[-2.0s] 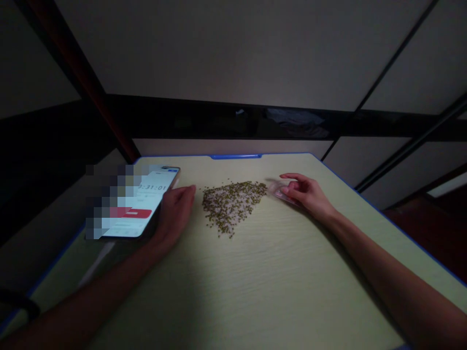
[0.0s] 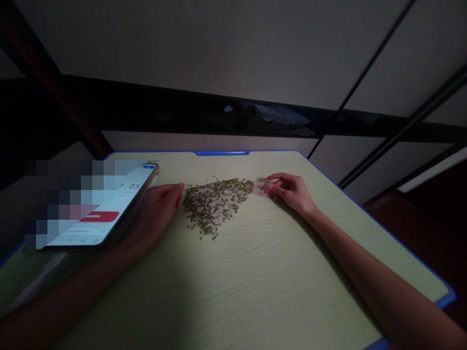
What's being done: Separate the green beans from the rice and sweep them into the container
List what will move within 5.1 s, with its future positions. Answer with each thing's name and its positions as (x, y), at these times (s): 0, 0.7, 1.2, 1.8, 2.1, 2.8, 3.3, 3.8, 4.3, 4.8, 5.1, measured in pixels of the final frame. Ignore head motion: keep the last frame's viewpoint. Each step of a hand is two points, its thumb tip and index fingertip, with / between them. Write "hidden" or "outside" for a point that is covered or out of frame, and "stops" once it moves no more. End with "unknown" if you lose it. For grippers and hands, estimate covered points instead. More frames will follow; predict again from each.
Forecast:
clear pinkish plastic scraper: (263, 187) (262, 187) (261, 188) (263, 189) (261, 191) (259, 195) (258, 192) (258, 193) (257, 196) (259, 195) (259, 193)
right hand: (266, 185)/(266, 181) (264, 187)/(262, 182) (263, 187)/(262, 182) (262, 190)/(260, 185) (261, 192)/(258, 187) (259, 195)/(256, 190) (257, 193)/(255, 188) (258, 195)/(254, 190) (256, 197)/(252, 191) (258, 193)/(256, 188) (258, 193)/(255, 187)

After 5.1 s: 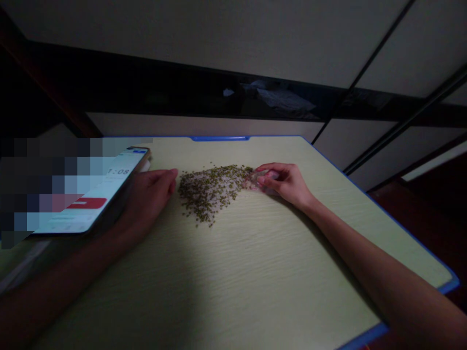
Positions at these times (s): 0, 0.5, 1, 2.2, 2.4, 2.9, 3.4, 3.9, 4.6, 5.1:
right hand: (257, 180)/(254, 174) (256, 182)/(252, 176) (254, 182)/(249, 175) (254, 185)/(249, 179) (254, 187)/(250, 181) (254, 187)/(249, 181) (254, 184)/(250, 178) (252, 182)/(248, 177) (253, 189)/(249, 183) (255, 186)/(250, 180)

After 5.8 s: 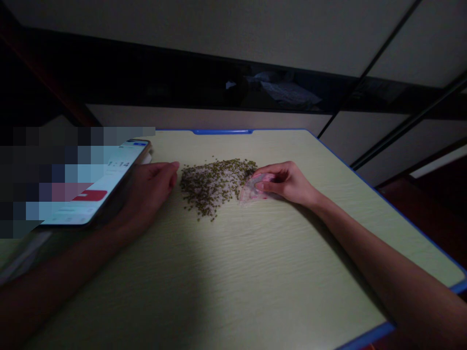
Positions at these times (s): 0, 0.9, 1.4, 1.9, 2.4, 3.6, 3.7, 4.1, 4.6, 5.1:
right hand: (256, 188)/(250, 181) (253, 189)/(247, 183) (254, 185)/(248, 179) (254, 183)/(249, 177) (250, 182)/(245, 175) (250, 184)/(245, 178) (250, 183)/(245, 177) (249, 188)/(244, 183) stops

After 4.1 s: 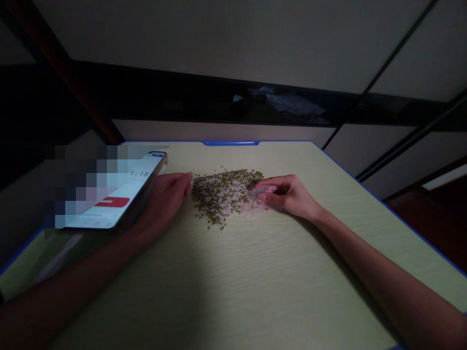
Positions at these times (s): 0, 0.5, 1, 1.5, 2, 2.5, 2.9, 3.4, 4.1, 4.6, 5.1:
clear pinkish plastic scraper: (257, 198) (254, 194) (254, 196) (254, 197) (253, 200) (255, 198) (252, 198) (250, 198) (248, 207) (250, 201) (247, 200)
right hand: (258, 198)/(252, 193) (255, 195)/(251, 187) (256, 198)/(250, 191) (254, 199)/(248, 192) (254, 202)/(248, 197) (256, 202)/(249, 194) (253, 199)/(248, 191) (250, 201)/(244, 192) (250, 209)/(245, 201) (251, 202)/(245, 195) (249, 201)/(243, 194)

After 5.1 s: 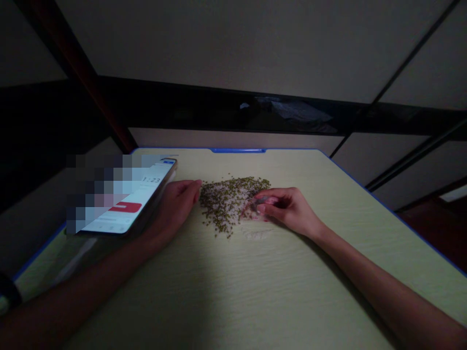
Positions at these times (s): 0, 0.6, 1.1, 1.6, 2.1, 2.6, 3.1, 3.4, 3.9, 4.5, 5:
right hand: (257, 209)/(251, 202) (257, 216)/(251, 211) (258, 210)/(251, 203) (255, 209)/(250, 201) (255, 209)/(249, 201) (254, 211)/(248, 203) (258, 211)/(252, 203) (257, 208)/(252, 201) (256, 210)/(251, 203) (253, 215)/(247, 206) (253, 218)/(248, 211)

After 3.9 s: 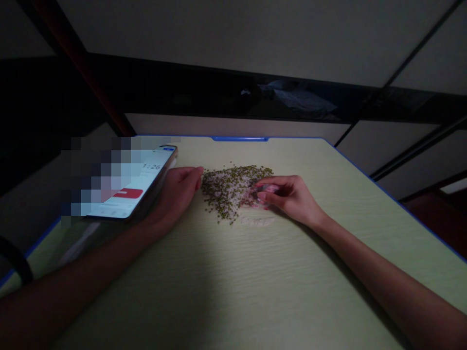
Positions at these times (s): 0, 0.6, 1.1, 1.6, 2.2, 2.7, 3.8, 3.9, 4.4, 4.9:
clear pinkish plastic scraper: (255, 196) (252, 201) (252, 203) (251, 205) (251, 207) (250, 204) (250, 204) (249, 203) (247, 211) (241, 216)
right hand: (257, 197)/(251, 191) (254, 202)/(248, 194) (254, 205)/(249, 198) (254, 206)/(248, 200) (254, 207)/(248, 200) (253, 204)/(246, 196) (252, 206)/(246, 198) (251, 206)/(245, 197) (249, 213)/(243, 205) (244, 218)/(236, 210)

